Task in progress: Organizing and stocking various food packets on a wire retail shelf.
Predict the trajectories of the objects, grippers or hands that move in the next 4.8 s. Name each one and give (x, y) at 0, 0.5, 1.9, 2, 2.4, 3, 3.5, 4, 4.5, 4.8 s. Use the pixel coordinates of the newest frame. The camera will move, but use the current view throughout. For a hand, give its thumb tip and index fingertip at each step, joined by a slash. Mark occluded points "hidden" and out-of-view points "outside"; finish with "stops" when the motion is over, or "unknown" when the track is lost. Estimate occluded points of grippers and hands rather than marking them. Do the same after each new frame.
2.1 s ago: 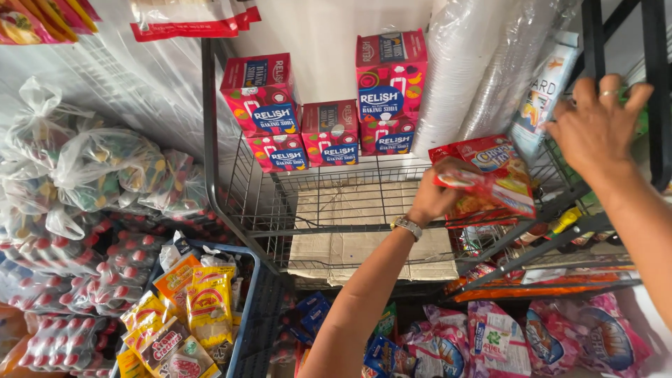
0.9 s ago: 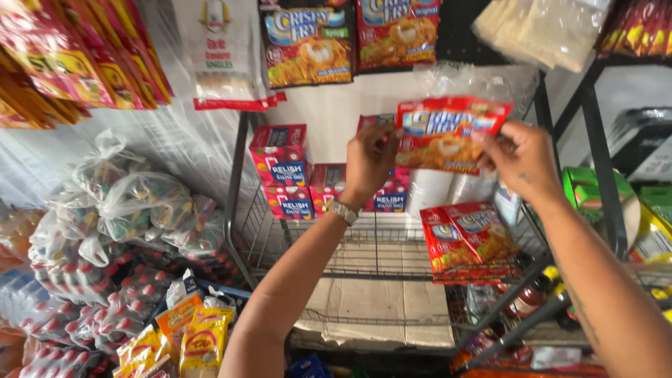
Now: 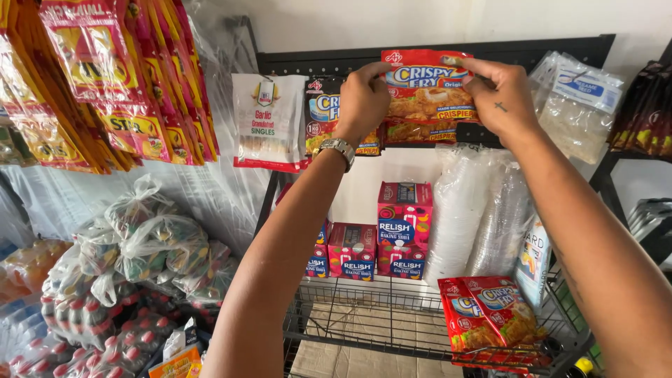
red Crispy Fry packet: (425, 94) (430, 94) (422, 132) (433, 147) hidden hidden hidden hidden hidden hidden
red Crispy Fry packet: (505, 310) (505, 310) (505, 310) (505, 310) (506, 318) (477, 296) (469, 296) (458, 299) (459, 308) (465, 319)
left hand: (377, 81)/(387, 67) (381, 80)/(389, 78) (409, 128)/(416, 106) (412, 144)/(411, 138) (472, 288)/(463, 289) (456, 297)/(456, 307) (459, 320)/(452, 311) (456, 323)/(455, 317) (464, 334)/(464, 320) (463, 334)/(462, 317)
right hand: (465, 79)/(461, 61) (468, 80)/(458, 72) (422, 148)/(422, 130) (432, 176)/(427, 158) (492, 303)/(494, 295) (474, 302)/(472, 294) (483, 310)/(485, 297) (478, 328)/(476, 315) (487, 320)/(484, 325) (475, 321)/(474, 316)

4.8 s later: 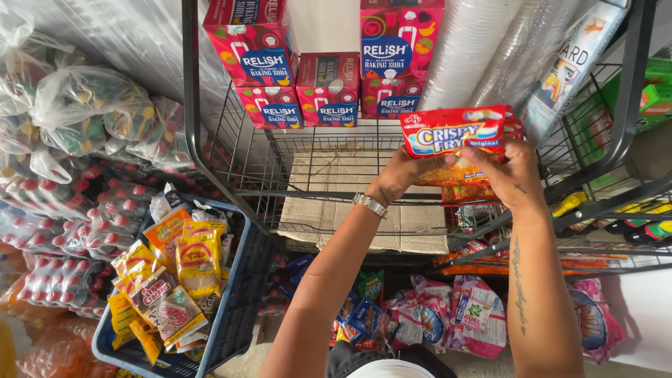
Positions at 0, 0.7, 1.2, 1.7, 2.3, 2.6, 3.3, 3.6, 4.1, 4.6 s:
red Crispy Fry packet: (455, 145) (446, 147) (450, 35) outside outside outside outside outside outside outside
left hand: (449, 162)/(450, 141) (429, 126)/(429, 124) (407, 3)/outside outside outside outside outside outside outside outside
right hand: (467, 150)/(467, 143) (474, 129)/(499, 96) outside unknown

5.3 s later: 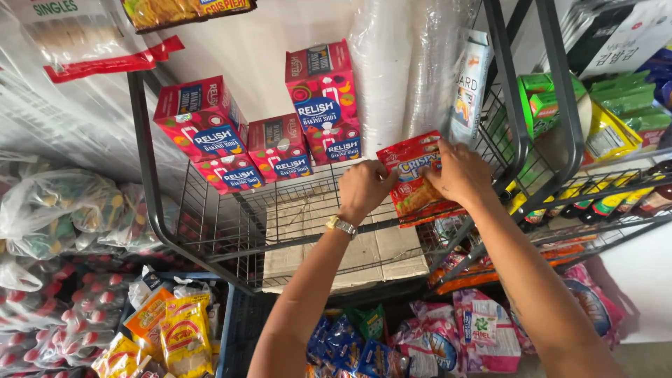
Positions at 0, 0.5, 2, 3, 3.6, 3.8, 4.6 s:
red Crispy Fry packet: (419, 175) (416, 178) (402, 172) (407, 183) (365, 118) (332, 20) outside
left hand: (399, 173)/(384, 180) (388, 171)/(382, 167) (406, 200)/(403, 172) (387, 184)/(377, 149) (323, 103)/(338, 88) outside outside
right hand: (423, 168)/(439, 143) (415, 168)/(437, 134) (420, 202)/(414, 187) (420, 181)/(410, 151) (397, 94)/(383, 81) outside outside

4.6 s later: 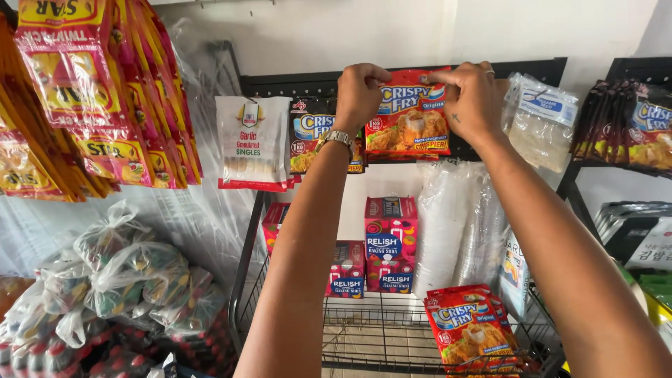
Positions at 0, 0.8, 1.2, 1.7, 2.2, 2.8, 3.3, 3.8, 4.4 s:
red Crispy Fry packet: (408, 114) (405, 120) (407, 133) hidden hidden hidden hidden hidden hidden
red Crispy Fry packet: (470, 329) (470, 329) (470, 329) (474, 329) (463, 321) (464, 328) (461, 322) (463, 312) (444, 293)
left hand: (373, 82)/(387, 77) (394, 124)/(395, 92) (397, 166)/(399, 138) (440, 321)/(427, 311) (422, 301)/(427, 302) (433, 318)/(441, 328) (439, 325)/(443, 326) (445, 329)/(447, 327) (420, 291)/(407, 273)
right hand: (452, 90)/(432, 82) (405, 134)/(405, 108) (417, 171)/(406, 154) (475, 321)/(477, 301) (490, 317)/(494, 299) (494, 318)/(491, 323) (485, 344)/(480, 337) (485, 356)/(482, 347) (463, 280)/(484, 269)

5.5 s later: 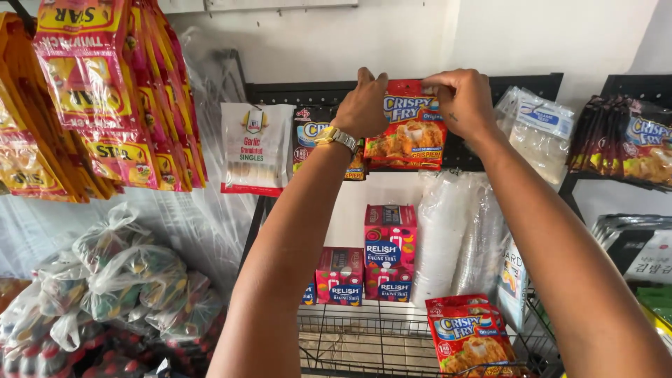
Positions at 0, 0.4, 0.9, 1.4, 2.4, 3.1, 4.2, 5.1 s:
red Crispy Fry packet: (471, 340) (471, 340) (471, 340) (471, 340) (471, 340) (451, 310) (452, 301) (458, 300)
left hand: (372, 118)/(381, 77) (375, 124)/(377, 97) (385, 150)/(391, 101) (398, 153)/(401, 108) (440, 301)/(445, 283) (424, 301)/(423, 299) (444, 335)/(444, 325) (437, 320)/(441, 307)
right hand: (439, 85)/(423, 81) (436, 91)/(422, 89) (423, 154)/(402, 115) (400, 173)/(402, 120) (472, 290)/(463, 270) (473, 317)/(477, 300) (474, 336)/(468, 325) (485, 313)/(483, 311)

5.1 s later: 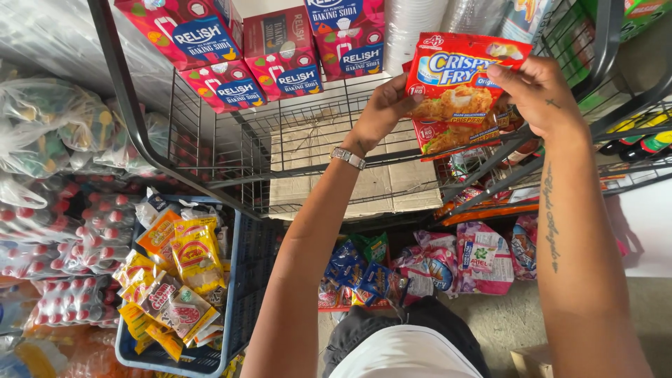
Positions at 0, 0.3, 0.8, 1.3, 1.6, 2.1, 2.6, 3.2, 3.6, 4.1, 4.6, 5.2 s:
red Crispy Fry packet: (463, 80) (465, 76) (460, 85) (437, 93) (425, 27) outside outside outside outside outside hidden hidden
red Crispy Fry packet: (460, 131) (460, 131) (460, 131) (460, 131) (460, 131) (460, 131) (460, 131) (460, 131) (460, 131) (460, 131) (464, 93) (461, 89)
left hand: (423, 97)/(429, 75) (423, 92)/(428, 67) (409, 109)/(442, 72) (419, 68)/(430, 46) outside outside unknown
right hand: (492, 74)/(488, 69) (495, 72)/(490, 66) (487, 67)/(488, 56) (474, 61)/(461, 29) outside outside unknown

